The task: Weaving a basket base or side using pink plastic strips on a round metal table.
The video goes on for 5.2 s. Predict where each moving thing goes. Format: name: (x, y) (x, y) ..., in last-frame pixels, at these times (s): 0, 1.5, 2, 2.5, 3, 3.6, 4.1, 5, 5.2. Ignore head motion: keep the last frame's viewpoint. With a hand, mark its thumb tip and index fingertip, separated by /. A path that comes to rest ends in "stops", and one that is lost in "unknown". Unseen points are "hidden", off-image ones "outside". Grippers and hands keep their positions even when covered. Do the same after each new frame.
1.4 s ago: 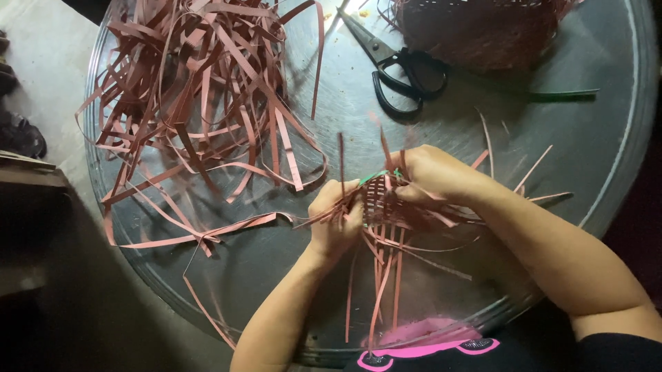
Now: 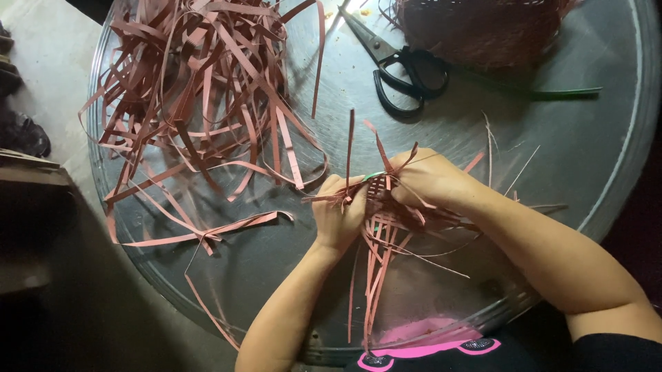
woven pink strip panel: (393, 212) (383, 213) (377, 212) (372, 206) (377, 207) (368, 206) (346, 201) (376, 225) (376, 228)
green wire ring: (376, 194) (370, 199) (362, 201) (353, 197) (359, 198) hidden hidden (365, 215) (370, 217)
left hand: (367, 182)/(365, 181) (359, 180)/(357, 180) (357, 182)/(357, 180) (343, 176)/(343, 175) (350, 178)/(350, 176) (342, 175)/(341, 173) (315, 171)/(316, 172) (354, 193)/(350, 190) (356, 194)/(352, 192)
right hand: (402, 190)/(402, 189) (381, 202)/(401, 195) (420, 175)/(429, 170) (481, 202)/(494, 192) (497, 79)/(497, 74) (457, 74)/(454, 74) (497, 90)/(494, 87) (377, 169)/(374, 169) (388, 181)/(386, 183)

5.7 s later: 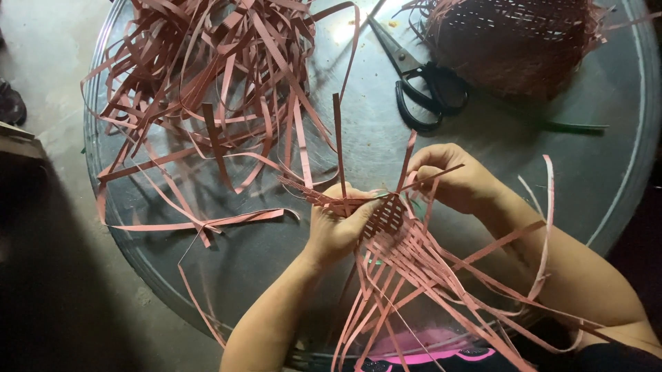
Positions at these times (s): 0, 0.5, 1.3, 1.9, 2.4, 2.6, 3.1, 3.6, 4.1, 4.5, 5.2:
woven pink strip panel: (397, 236) (397, 234) (366, 198) (376, 191) (377, 175) (381, 170) (389, 175) (384, 171) (385, 175) (377, 195) (390, 204)
green wire ring: (391, 225) (389, 224) hidden hidden (338, 186) (331, 184) hidden hidden hidden hidden (323, 187)
left hand: (384, 202)/(379, 199) (381, 200)/(377, 196) (333, 168)/(339, 169) (343, 174)/(337, 185) (322, 172)/(327, 163) (321, 170)/(316, 149) (339, 176)/(332, 170) (349, 188)/(359, 185) (341, 185)/(347, 176) (321, 174)/(324, 160) (348, 177)/(349, 154)
right hand: (412, 173)/(403, 173) (406, 176)/(401, 180) (447, 176)/(445, 165) (424, 230)/(420, 198) (399, 196)/(398, 136) (409, 185)/(408, 126) (423, 182)/(423, 141) (430, 175)/(433, 139) (422, 168)/(415, 154) (434, 178)/(421, 162) (373, 151)/(369, 162)

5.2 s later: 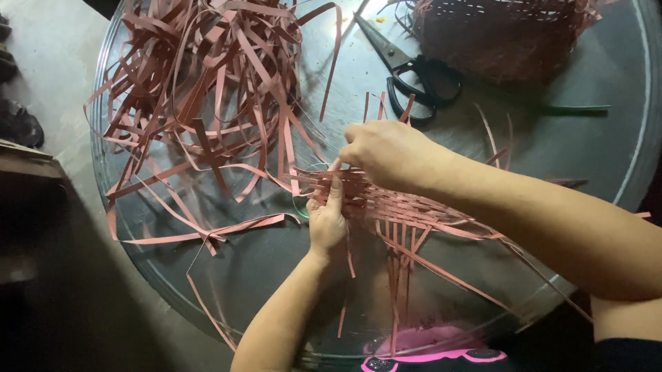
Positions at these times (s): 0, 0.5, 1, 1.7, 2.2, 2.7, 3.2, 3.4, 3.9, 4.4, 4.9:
woven pink strip panel: (385, 204) (393, 207) (383, 196) (408, 195) (415, 199) (412, 196) (415, 197) (415, 195) (417, 195) (419, 194) (412, 192)
left hand: (340, 179)/(340, 156) (344, 174)/(352, 164) (334, 175)/(339, 161) (351, 196)/(338, 196) (371, 209)/(347, 223) (372, 209)/(358, 210) (371, 218)/(359, 206) (376, 217)/(365, 203) (383, 221)/(372, 209) (382, 221)/(374, 211) (384, 216)/(373, 196)
right hand: (363, 151)/(361, 163) (361, 158)/(371, 167) (393, 216)/(386, 206) (453, 211)/(451, 182) (499, 242)/(504, 223) (399, 217)/(381, 172) (391, 215)/(375, 181) (388, 213)/(375, 182) (388, 210)/(378, 184) (388, 206)/(379, 181) (422, 237)/(410, 185)

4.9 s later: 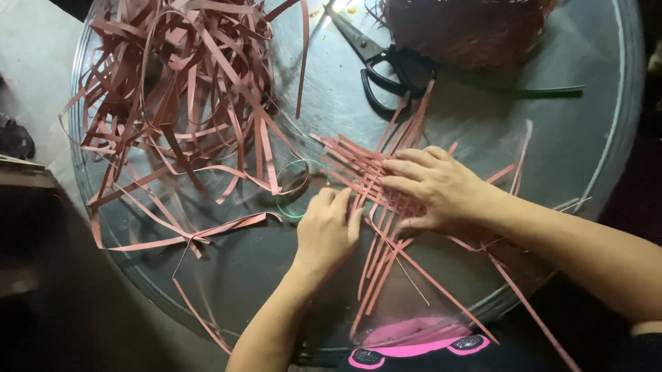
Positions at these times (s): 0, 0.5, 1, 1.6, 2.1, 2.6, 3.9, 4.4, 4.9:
green wire ring: (302, 189) (326, 151) stops
left hand: (362, 211)/(351, 192) (387, 231)/(388, 215) (375, 182)/(367, 164) (383, 182)/(368, 180) (382, 185)/(368, 182) (382, 184)/(371, 183) (388, 186)/(377, 180) stops
right hand: (400, 230)/(384, 179) (393, 216)/(397, 160) (385, 206)/(391, 154) (388, 180)/(398, 155) (388, 180)/(399, 160) stops

